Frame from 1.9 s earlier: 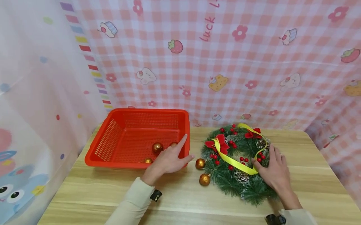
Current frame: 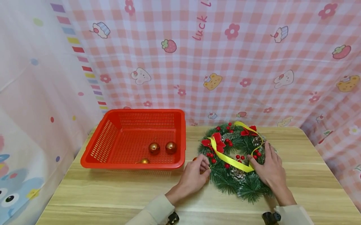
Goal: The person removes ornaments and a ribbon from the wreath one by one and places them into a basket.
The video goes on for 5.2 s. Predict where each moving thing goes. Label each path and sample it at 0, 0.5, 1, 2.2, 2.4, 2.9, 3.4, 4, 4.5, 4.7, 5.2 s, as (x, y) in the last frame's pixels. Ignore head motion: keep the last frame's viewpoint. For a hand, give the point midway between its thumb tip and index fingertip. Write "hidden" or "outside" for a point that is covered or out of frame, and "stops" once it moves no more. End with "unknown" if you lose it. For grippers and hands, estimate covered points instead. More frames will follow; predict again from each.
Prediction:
glittery gold ball ornament: hidden (209, 177) (212, 175) (195, 160) (188, 156) (170, 150) (162, 152) (165, 162) (170, 161) hidden hidden
left hand: (208, 165) (210, 163) (213, 160) (195, 146) (188, 142) (171, 138) (164, 139) (163, 139) (174, 137) (182, 139) (186, 141)

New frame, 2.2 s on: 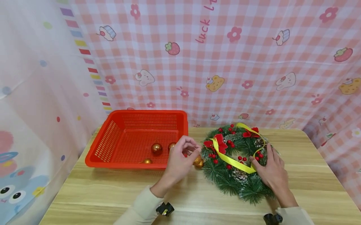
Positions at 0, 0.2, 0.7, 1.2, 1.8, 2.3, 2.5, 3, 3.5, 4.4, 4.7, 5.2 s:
glittery gold ball ornament: (197, 161) (190, 156) (173, 151) (165, 152) (168, 162) (173, 162) stops
smooth gold ball ornament: (200, 164) (200, 164) (200, 164) (200, 164) (200, 164) (200, 164) (200, 164) (200, 164) (199, 165) (201, 175) stops
left hand: (198, 146) (191, 142) (174, 138) (166, 139) (166, 139) (177, 137) (184, 139) (188, 141) stops

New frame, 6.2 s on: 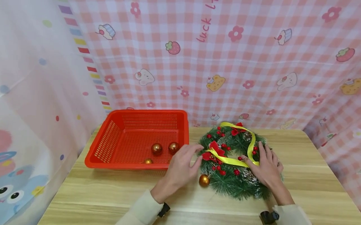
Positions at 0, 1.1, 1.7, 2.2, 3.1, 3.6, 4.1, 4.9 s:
smooth gold ball ornament: (204, 181) hidden (208, 179) (212, 184) (212, 178) (215, 175) (214, 176) (197, 161)
left hand: (201, 151) (209, 172) (212, 171) (213, 169) (211, 160) (216, 158) (215, 158) (198, 143)

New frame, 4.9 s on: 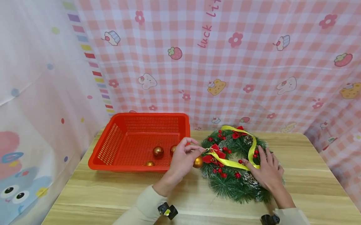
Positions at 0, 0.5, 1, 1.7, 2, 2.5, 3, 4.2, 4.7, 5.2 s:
yellow ribbon: (246, 167) (246, 167) (246, 167) (246, 167) (246, 167) (246, 167) (246, 167) (250, 167) (246, 158) (235, 144)
smooth gold ball ornament: (198, 162) (174, 152) (166, 152) hidden hidden hidden hidden (165, 164) stops
left hand: (199, 145) (175, 136) (168, 138) (184, 143) (190, 146) (191, 148) (191, 149) (242, 161) (238, 153) (226, 142)

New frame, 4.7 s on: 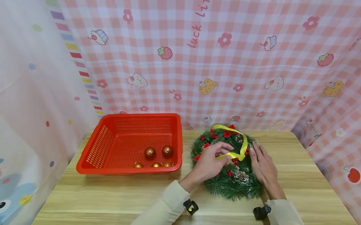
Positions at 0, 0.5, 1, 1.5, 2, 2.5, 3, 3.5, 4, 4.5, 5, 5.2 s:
yellow ribbon: (237, 156) (226, 143) (217, 135) (215, 130) (179, 121) (166, 140) (172, 147) (180, 144) (186, 141) (189, 140) (190, 133) (185, 127)
left hand: (229, 152) (217, 140) (206, 133) (210, 130) (166, 119) (144, 137) (145, 139) (171, 138) (188, 136) (190, 134) (191, 128) (186, 122)

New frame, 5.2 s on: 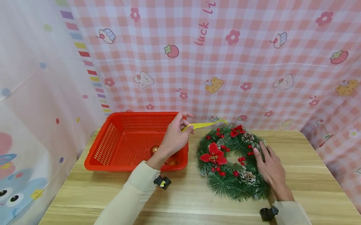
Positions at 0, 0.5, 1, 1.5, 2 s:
yellow ribbon: (191, 126) (171, 116) (140, 115) (116, 124) (131, 137)
left hand: (192, 121) (168, 112) (135, 108) (109, 110) (125, 119)

